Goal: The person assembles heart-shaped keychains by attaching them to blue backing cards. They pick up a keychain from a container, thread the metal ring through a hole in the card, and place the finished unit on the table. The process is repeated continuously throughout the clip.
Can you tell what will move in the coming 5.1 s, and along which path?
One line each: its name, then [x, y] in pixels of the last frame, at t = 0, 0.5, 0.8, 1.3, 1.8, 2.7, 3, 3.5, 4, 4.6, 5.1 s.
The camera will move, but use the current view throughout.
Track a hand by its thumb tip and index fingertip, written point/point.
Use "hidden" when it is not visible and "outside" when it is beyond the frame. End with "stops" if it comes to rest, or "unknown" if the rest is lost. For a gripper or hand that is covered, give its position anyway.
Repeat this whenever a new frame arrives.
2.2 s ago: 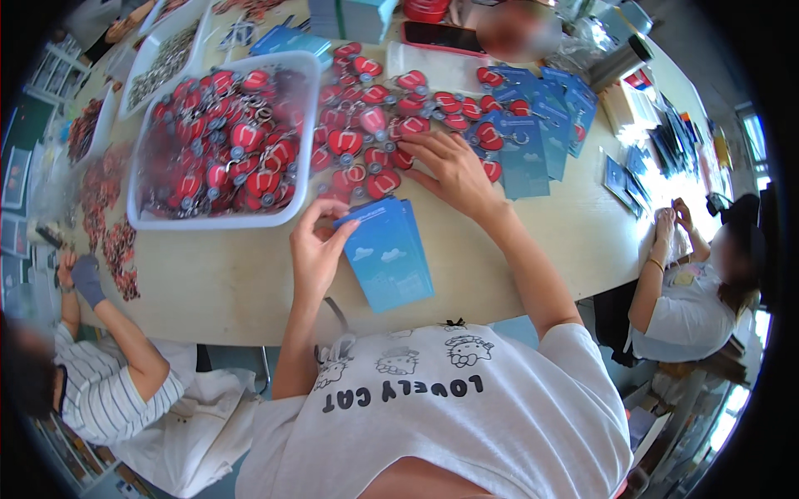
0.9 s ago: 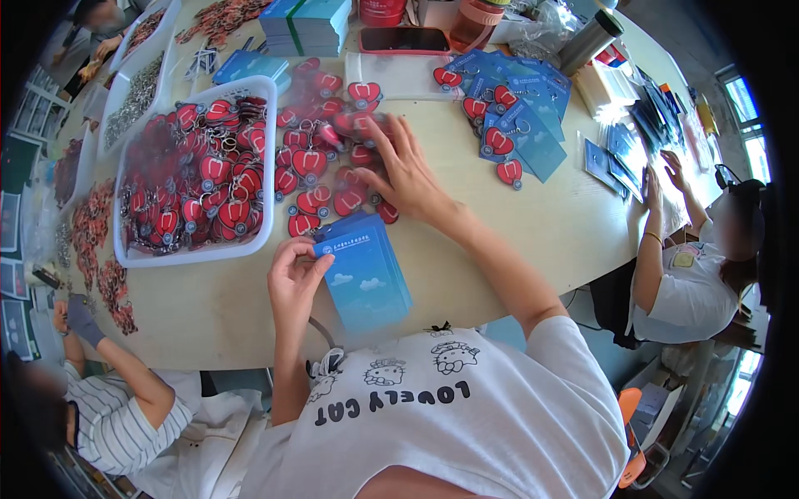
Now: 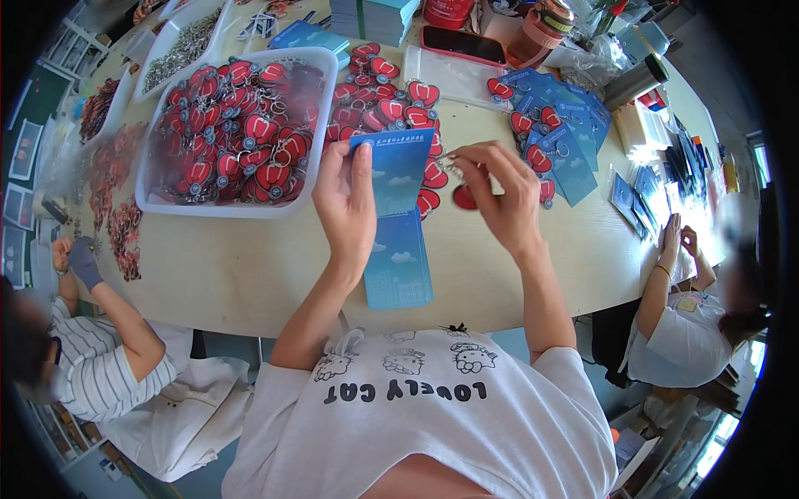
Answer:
blue backing card: [393, 172] [416, 166] [422, 174] [419, 186] [535, 162] [535, 162] [535, 162] [535, 162] [535, 162] [535, 162] hidden
red heart keychain: [467, 197] [427, 193] [421, 207] [425, 225] [503, 147] stops
blue backing card: [397, 259] [397, 259] [397, 259] [397, 259] [397, 258] [373, 234] [384, 211] [398, 167] [419, 184] [416, 195] [535, 168]
red heart keychain: hidden hidden hidden hidden [434, 172] [442, 180] [452, 189] [433, 215] [437, 206] [417, 229] [514, 135]
left hand: [363, 149]/[370, 148] [413, 170]/[410, 156] [411, 163]/[415, 149] [404, 167]/[411, 152] [387, 236]/[365, 203] [340, 210]/[332, 195] [359, 180]/[341, 155] [384, 153]/[373, 144] [412, 171]/[398, 149] [406, 170]/[395, 144] [390, 239]/[369, 203]
right hand: [461, 163]/[462, 153] [435, 169]/[445, 159] [440, 152]/[460, 133] [433, 178]/[446, 142] [498, 161]/[506, 142] [445, 161]/[450, 154] [464, 150]/[463, 140] [446, 161]/[448, 152] [439, 154]/[458, 132] [425, 176]/[426, 147] [532, 155]/[546, 130]

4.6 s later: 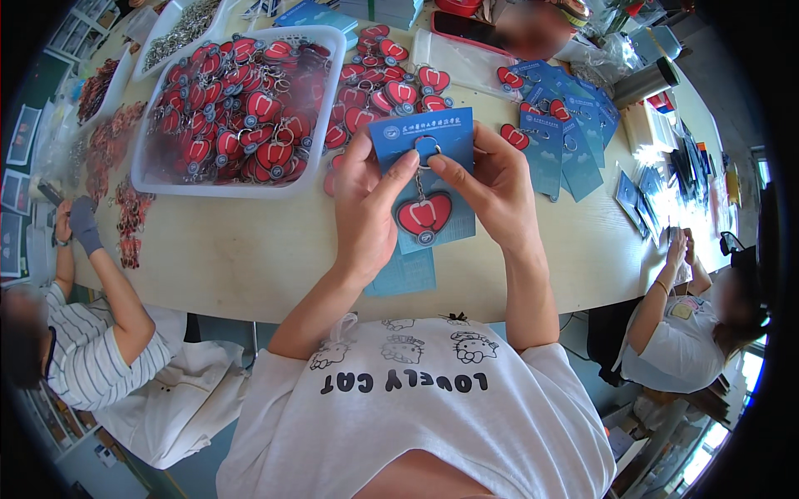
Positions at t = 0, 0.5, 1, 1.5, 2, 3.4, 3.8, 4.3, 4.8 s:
blue backing card: [427, 178] [544, 158] [537, 151] [537, 151] [537, 151] [537, 151] hidden hidden hidden
red heart keychain: [424, 215] [524, 124] [508, 116] [508, 116] [508, 116] [508, 116] hidden hidden hidden
blue backing card: [402, 263] [397, 244] [385, 236] [389, 207] [393, 200] [428, 160] [510, 157] [533, 143] [533, 143]
red heart keychain: [458, 175] [458, 175] [480, 177] [489, 203] [489, 219] [432, 198] [464, 172] [502, 110] [502, 110]
blue backing card: hidden hidden hidden [400, 271] [400, 271] [400, 271] [400, 271] [385, 246] [370, 239]
left hand: [413, 153]/[403, 126] [392, 224]/[371, 187] [377, 212]/[361, 193] [365, 193]/[354, 181] [360, 144]/[371, 145] [420, 155]/[402, 125] [401, 192]/[376, 146] [367, 223]/[349, 202] [337, 222]/[328, 220]
right hand: [433, 160]/[435, 130] [539, 145]/[555, 121] [497, 187]/[498, 180] [500, 180]/[507, 178] [493, 185]/[498, 176] [446, 147]/[460, 123] [526, 143]/[538, 122] [423, 176]/[431, 162] [411, 169]/[419, 148]

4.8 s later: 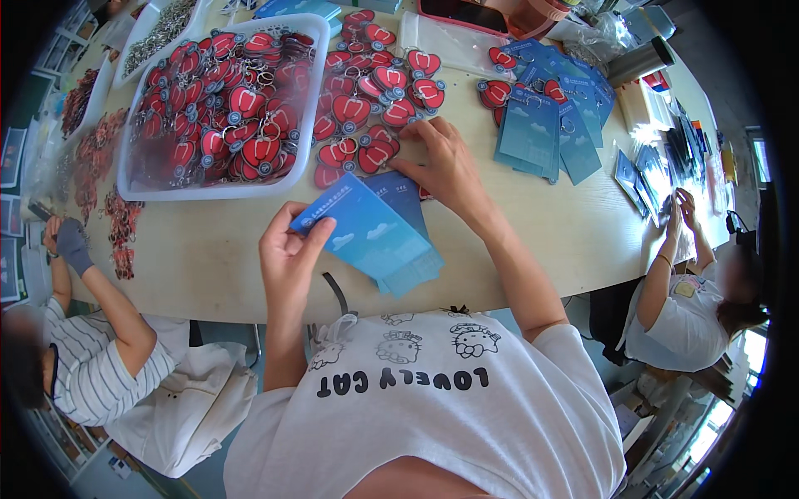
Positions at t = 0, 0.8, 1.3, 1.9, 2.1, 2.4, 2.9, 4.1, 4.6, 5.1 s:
blue backing card: [366, 232] [339, 227] [361, 150] [410, 118] [409, 111] [412, 114] [404, 125] [488, 158] stops
red heart keychain: [424, 191] [464, 185] [463, 185] [431, 153] [413, 154] [412, 146] [412, 165] [453, 118] stops
blue backing card: hidden [397, 237] [397, 237] [397, 237] [397, 237] [397, 237] [397, 237] [373, 242] [380, 179] [409, 180]
red heart keychain: hidden hidden hidden hidden hidden hidden hidden [343, 170] [395, 202] [411, 216]
left hand: [330, 217]/[320, 215] [301, 192]/[309, 177] [336, 134]/[334, 136] [394, 111]/[391, 101] [408, 116]/[399, 105] [401, 113]/[401, 101] [394, 114]/[388, 91] [324, 222]/[326, 212] [371, 141]/[337, 114] [416, 160]/[409, 136]
right hand: [404, 156]/[411, 134] [486, 193]/[480, 178] [452, 162]/[450, 152] [441, 113]/[435, 110] [437, 109]/[432, 108] [437, 107]/[449, 97] [423, 111]/[429, 99] [369, 168]/[366, 160] [439, 153]/[443, 142] [434, 145]/[457, 114]

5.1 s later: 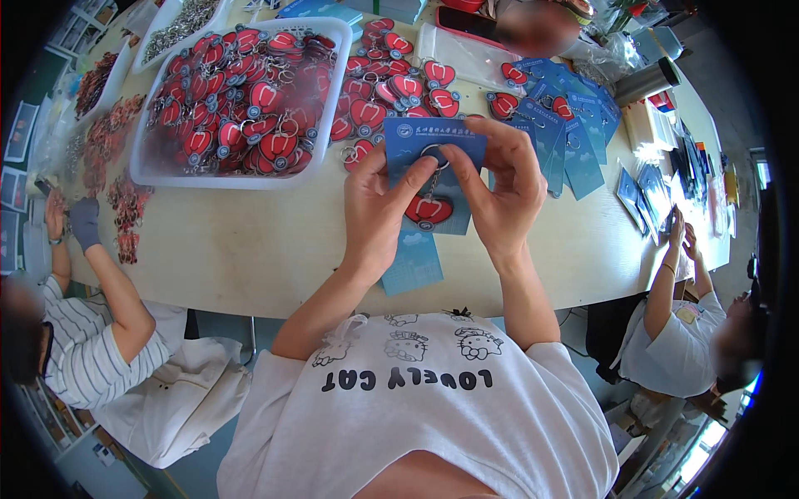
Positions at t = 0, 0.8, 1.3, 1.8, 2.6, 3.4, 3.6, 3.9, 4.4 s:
blue backing card: [432, 172] [429, 165] [538, 157] [548, 169] [548, 169] [548, 169] [548, 169] hidden hidden
red heart keychain: [428, 210] [428, 211] [516, 153] [526, 140] stops
blue backing card: [412, 258] [412, 258] [412, 258] [393, 237] [412, 188] [430, 182] [429, 185] [472, 194] [556, 167]
red heart keychain: [360, 155] [360, 155] [360, 155] [359, 155] [449, 198] [425, 216] [427, 225] [445, 224] hidden
blue backing card: hidden hidden hidden hidden [411, 256] [411, 256] [411, 256] [411, 256] [402, 223]
left hand: [431, 163]/[425, 141] [422, 155]/[423, 136] [400, 202]/[378, 164] [368, 213]/[343, 198] [385, 171]/[380, 165] [417, 163]/[421, 149] [412, 158]/[412, 137] [412, 190]/[400, 155] [393, 218]/[363, 183]
right hand: [448, 150]/[471, 123] [450, 156]/[479, 99] [560, 147]/[583, 117] [360, 156]/[359, 146] [478, 180]/[480, 161] [446, 170]/[458, 147] [436, 176]/[446, 145] [494, 179]/[501, 149] [445, 150]/[424, 123]

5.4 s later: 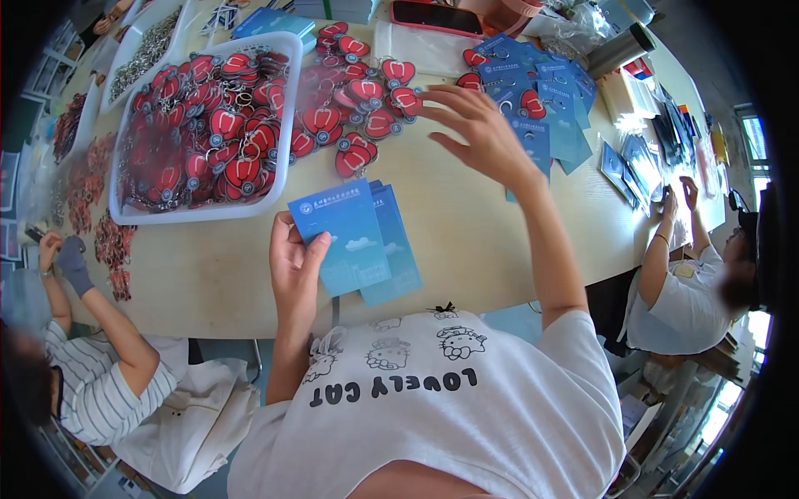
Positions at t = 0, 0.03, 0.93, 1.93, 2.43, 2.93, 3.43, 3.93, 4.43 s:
blue backing card: [341, 237] [339, 237] [343, 223] [348, 217] [374, 173] [397, 179] [447, 147] [435, 164] [497, 118]
red heart keychain: [403, 101] [403, 101] [403, 101] [437, 208] [414, 201] [413, 202] [436, 188] [431, 204] [467, 158]
left hand: [327, 233]/[312, 211] [324, 232]/[310, 210] [310, 219]/[304, 187] [321, 208]/[317, 185] [363, 174]/[359, 157] [398, 173]/[391, 150] [420, 156]/[415, 132] [418, 158]/[414, 137] [363, 239]/[324, 202]
right hand: [445, 131]/[428, 101] [432, 129]/[415, 100] [461, 207]/[466, 176] [452, 216]/[444, 200] [431, 184]/[426, 169] [421, 147]/[440, 132] [446, 140]/[461, 135] [436, 153]/[442, 128] [479, 129]/[488, 102]

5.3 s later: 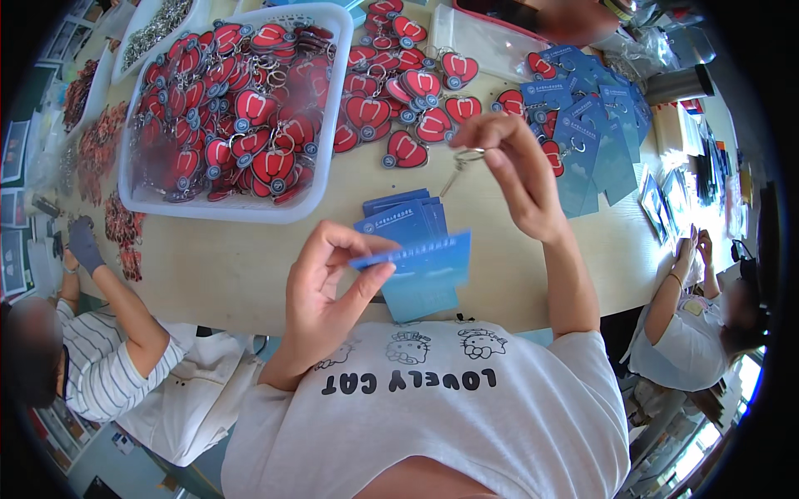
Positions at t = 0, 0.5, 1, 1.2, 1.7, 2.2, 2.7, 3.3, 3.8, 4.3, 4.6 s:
blue backing card: [418, 268] [442, 169] [444, 167] [446, 170] [445, 175] [544, 176] [564, 163] stops
red heart keychain: [449, 183] [450, 201] [442, 204] [441, 213] [441, 213] [507, 192] [518, 175] [518, 175] hidden hidden hidden
blue backing card: [402, 230] [402, 230] [402, 230] [402, 230] [402, 230] [402, 230] [412, 266] [409, 272] [403, 218] [423, 204] [417, 190]
red heart keychain: [432, 125] [432, 125] [432, 125] [432, 125] [432, 125] [432, 125] [432, 125] [478, 130] [479, 136] [489, 164] [489, 160]
left hand: [380, 250]/[359, 234] [418, 164]/[423, 154] [427, 166]/[423, 149] [436, 174]/[428, 152] [436, 176]/[435, 150] [420, 212]/[406, 162] [391, 247]/[370, 217] [380, 252]/[373, 239] [359, 182]/[368, 166] [391, 188]/[394, 167] [386, 174]/[393, 155]
right hand: [482, 154]/[484, 146] [468, 162]/[480, 153] [460, 165]/[477, 155] [453, 172]/[481, 161] [464, 172]/[496, 140] [548, 162]/[566, 122] [430, 172]/[418, 144] [497, 155]/[500, 132] [497, 158]/[501, 140] [501, 191]/[504, 170] [497, 186]/[501, 177]

